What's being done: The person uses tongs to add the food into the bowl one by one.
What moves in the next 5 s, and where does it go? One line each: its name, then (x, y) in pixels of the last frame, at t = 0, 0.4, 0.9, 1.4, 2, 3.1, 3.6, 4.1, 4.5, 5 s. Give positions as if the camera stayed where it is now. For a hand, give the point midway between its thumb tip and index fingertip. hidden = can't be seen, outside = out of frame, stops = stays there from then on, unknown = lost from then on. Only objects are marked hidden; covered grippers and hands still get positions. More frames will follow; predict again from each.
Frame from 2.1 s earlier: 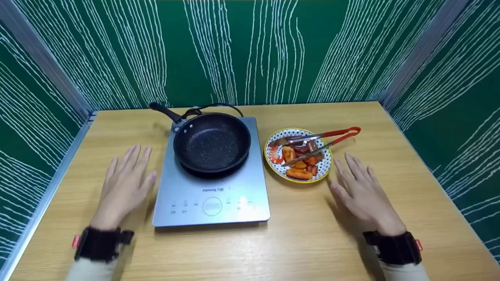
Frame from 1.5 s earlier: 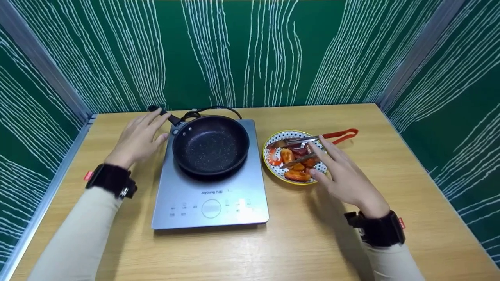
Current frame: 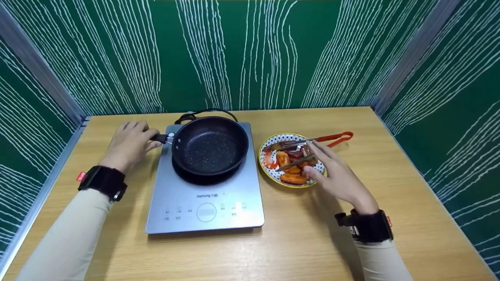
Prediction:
left hand: (170, 138) (167, 151) (165, 161) (165, 169) (173, 174) (180, 184) stops

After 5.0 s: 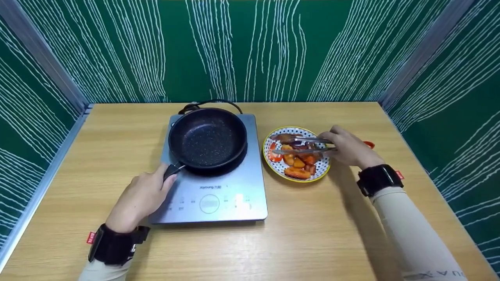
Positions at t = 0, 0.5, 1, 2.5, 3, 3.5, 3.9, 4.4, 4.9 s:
metal tongs with red handle: (322, 144) (324, 144) (333, 159) (352, 173) (349, 172) (351, 173) (350, 175) (332, 160) (269, 137)
orange chicken wing: (297, 173) (297, 173) (297, 173) (297, 173) (293, 170) (298, 167) (296, 166) (278, 144) (227, 124)
right hand: (331, 146) (332, 145) (336, 158) (356, 179) (350, 176) (351, 177) (351, 177) (333, 159) (283, 141)

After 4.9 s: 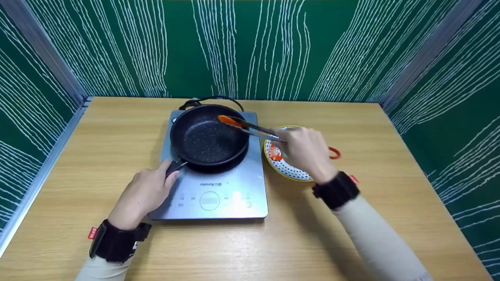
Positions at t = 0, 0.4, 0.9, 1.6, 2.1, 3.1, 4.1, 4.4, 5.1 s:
metal tongs with red handle: (272, 135) (255, 129) (244, 124) (245, 126) (250, 128) (251, 128) (341, 161) (337, 168) (336, 170)
orange chicken wing: (229, 121) (217, 123) (207, 121) stops
right hand: (285, 140) (269, 131) (253, 123) (254, 125) (260, 128) (263, 127) (344, 159) (342, 167) (341, 169)

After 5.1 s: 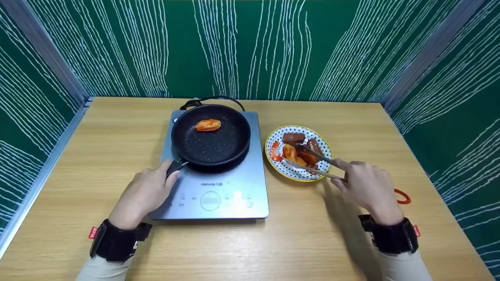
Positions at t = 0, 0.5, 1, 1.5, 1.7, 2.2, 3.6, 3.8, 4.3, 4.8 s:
metal tongs with red handle: (337, 170) (337, 168) (333, 168) (334, 168) (335, 169) (336, 168) (277, 143) (259, 142) (241, 140) (242, 140)
orange chicken wing: (290, 153) (290, 150) (289, 149) (288, 149) (287, 149) (287, 150) (225, 130) (208, 133) (196, 134) (198, 135)
right hand: (342, 170) (344, 168) (341, 167) (341, 167) (342, 168) (343, 168) (286, 141) (269, 139) (254, 134) (252, 135)

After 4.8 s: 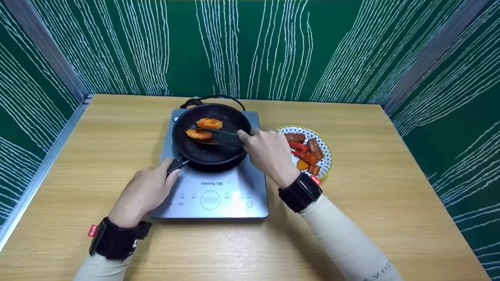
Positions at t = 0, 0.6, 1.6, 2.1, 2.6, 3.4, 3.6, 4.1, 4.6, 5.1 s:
metal tongs with red handle: (242, 140) (248, 140) (302, 142) (332, 152) (339, 157) (329, 168) stops
right hand: (252, 135) (256, 136) (305, 141) (337, 151) (341, 158) (331, 168) stops

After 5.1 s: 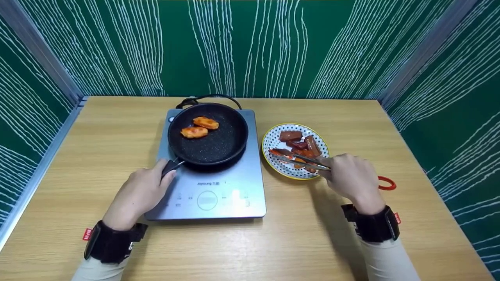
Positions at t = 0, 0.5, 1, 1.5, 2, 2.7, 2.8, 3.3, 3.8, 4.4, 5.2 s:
metal tongs with red handle: (324, 165) (329, 161) (329, 156) (304, 140) (269, 127) (266, 126) (270, 125) (267, 124) (273, 124) (346, 130) (349, 134)
red and white shrimp: (280, 155) (283, 150) (279, 142) (249, 125) (227, 128) (224, 129) (224, 129) stops
right hand: (331, 167) (333, 161) (333, 155) (308, 139) (274, 126) (271, 125) (275, 124) (277, 119) (281, 121) (347, 130) (350, 135)

